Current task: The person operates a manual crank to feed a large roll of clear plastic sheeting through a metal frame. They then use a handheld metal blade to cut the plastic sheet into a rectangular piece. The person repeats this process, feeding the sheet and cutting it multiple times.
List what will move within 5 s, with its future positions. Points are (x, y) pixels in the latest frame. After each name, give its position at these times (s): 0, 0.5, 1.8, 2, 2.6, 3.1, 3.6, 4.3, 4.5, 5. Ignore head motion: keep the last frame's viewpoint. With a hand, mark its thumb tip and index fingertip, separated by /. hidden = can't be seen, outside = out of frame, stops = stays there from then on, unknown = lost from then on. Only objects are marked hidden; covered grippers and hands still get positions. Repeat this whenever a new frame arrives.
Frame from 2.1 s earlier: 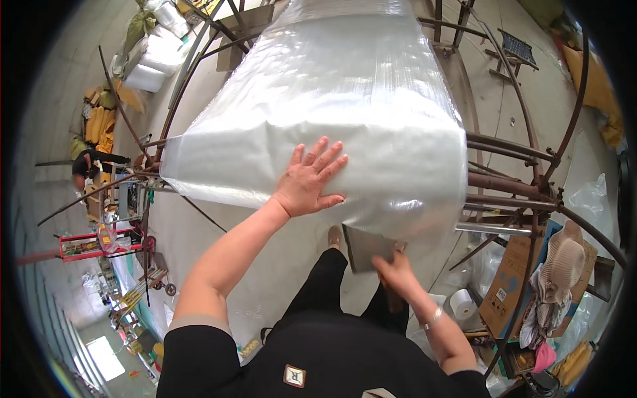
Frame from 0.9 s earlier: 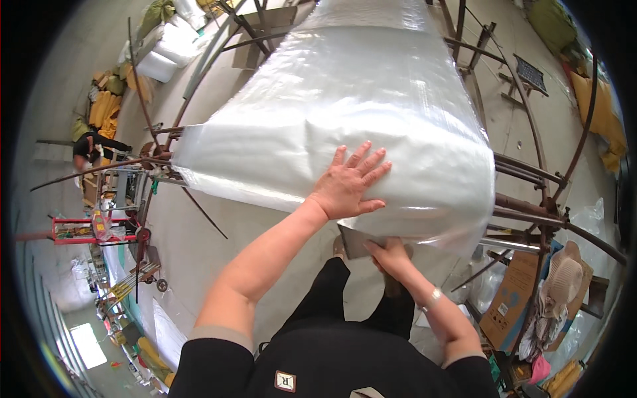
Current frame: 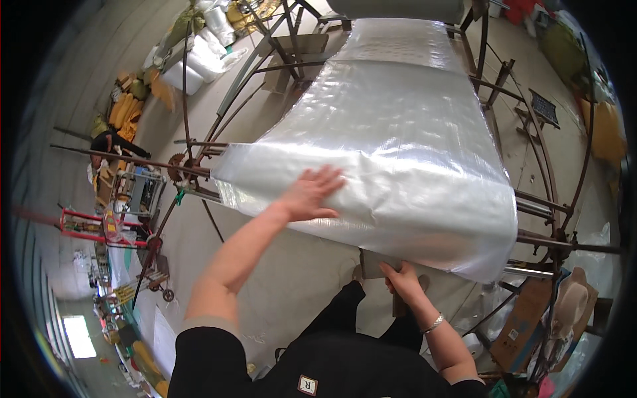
metal cleaver: (380, 265) (388, 267) (363, 279) (349, 259) (330, 256) (313, 250) (302, 245) (283, 240) (268, 232) (227, 215)
clear plastic sheeting: (378, 164) (354, 164) (350, 168) (356, 167) (349, 167) (341, 163) (333, 163) (320, 157) (323, 156) (314, 158)
left hand: (344, 219)/(351, 182) (332, 207)/(334, 175) (329, 212)/(330, 179) (332, 211)/(333, 178) (331, 210)/(332, 178) (333, 210)/(334, 177) stops
right hand: (383, 265)/(387, 271) (391, 267)/(394, 274) (365, 286)/(366, 294) (353, 259)/(355, 267) (329, 257)/(333, 265) (313, 251)/(316, 262) (292, 242)/(297, 254) (276, 253)/(280, 263) (265, 237)/(271, 239) (231, 237)/(237, 239)

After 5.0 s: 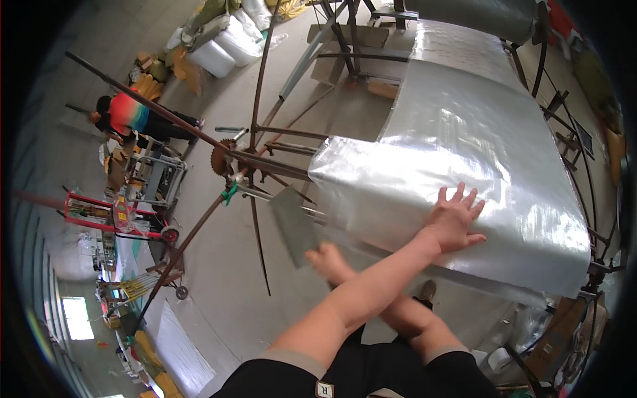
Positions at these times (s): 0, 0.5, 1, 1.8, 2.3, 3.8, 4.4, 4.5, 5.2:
metal cleaver: (296, 227) (426, 290) (477, 281) (469, 261) (471, 278) stops
clear plastic sheeting: (453, 174) (501, 194) (515, 206) (494, 162) (521, 198) (533, 186) (537, 186) (532, 178) (525, 185)
left hand: (480, 237)/(479, 200) (474, 227)/(469, 196) (472, 208)/(454, 185) (420, 179)/(400, 150) (465, 219)/(453, 193) (464, 208)/(453, 194) (470, 208)/(455, 193) (471, 208)/(457, 194) (473, 211)/(460, 195)
right hand: (312, 259)/(319, 261) (416, 315)/(423, 305) (459, 289)/(466, 281) (446, 283)/(447, 283) (547, 308)/(549, 304) (578, 259)/(580, 259) (590, 238)/(590, 235) (574, 251)/(573, 245) (574, 244)/(569, 241)

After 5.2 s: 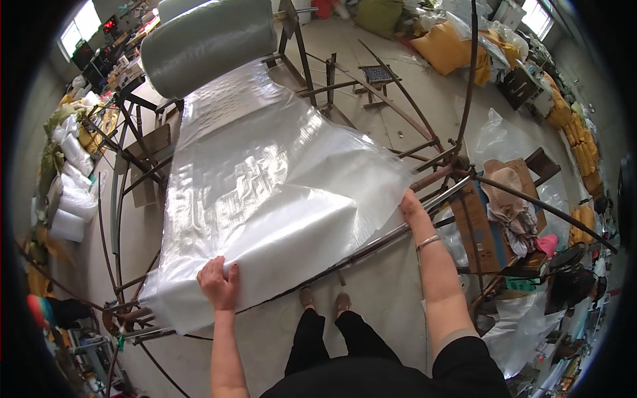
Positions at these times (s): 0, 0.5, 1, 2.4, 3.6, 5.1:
clear plastic sheeting: (274, 204) (270, 210) (261, 219) (262, 215) (250, 221) (237, 207)
left hand: (236, 265)/(223, 260) (238, 273)/(223, 264) (243, 278)/(224, 269) (243, 290)/(222, 281) (277, 293)/(274, 287) (258, 283)/(253, 275)
right hand: (387, 186)/(384, 187) (392, 204)/(391, 194) (400, 192)/(397, 192) (392, 183)/(401, 171) (381, 167)/(394, 165) (383, 161)/(390, 159)

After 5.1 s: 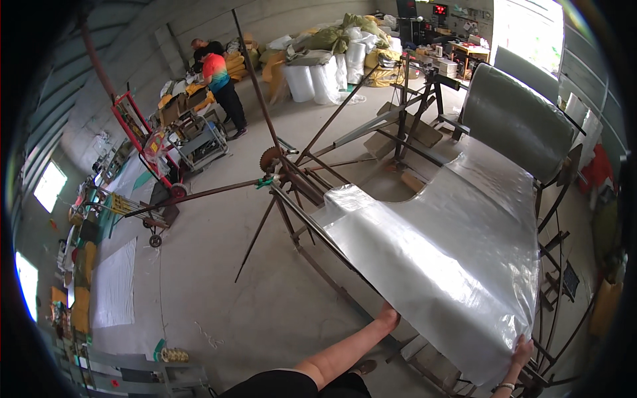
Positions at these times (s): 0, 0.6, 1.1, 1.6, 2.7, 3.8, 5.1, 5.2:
clear plastic sheeting: (453, 249) (452, 253) (452, 258) (445, 256) (459, 257) (457, 256) (461, 262) (460, 263)
left hand: (405, 297)/(407, 289) (404, 292)/(407, 289) (313, 272)/(313, 274) (292, 217)/(293, 220) (336, 224)/(334, 221) (345, 216)/(343, 219) (349, 238)/(351, 236) (349, 239)/(351, 237)

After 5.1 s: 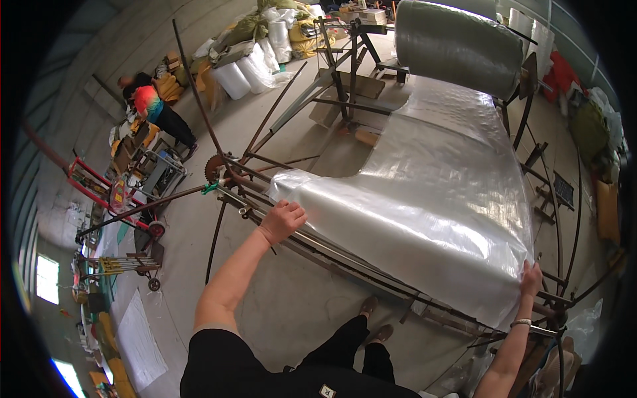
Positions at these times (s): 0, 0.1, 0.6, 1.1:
clear plastic sheeting: (428, 209) (428, 209) (428, 208) (384, 192)
left hand: (300, 222)/(301, 219) (300, 222)/(301, 220) (290, 204)/(290, 199) (237, 217)/(234, 213)

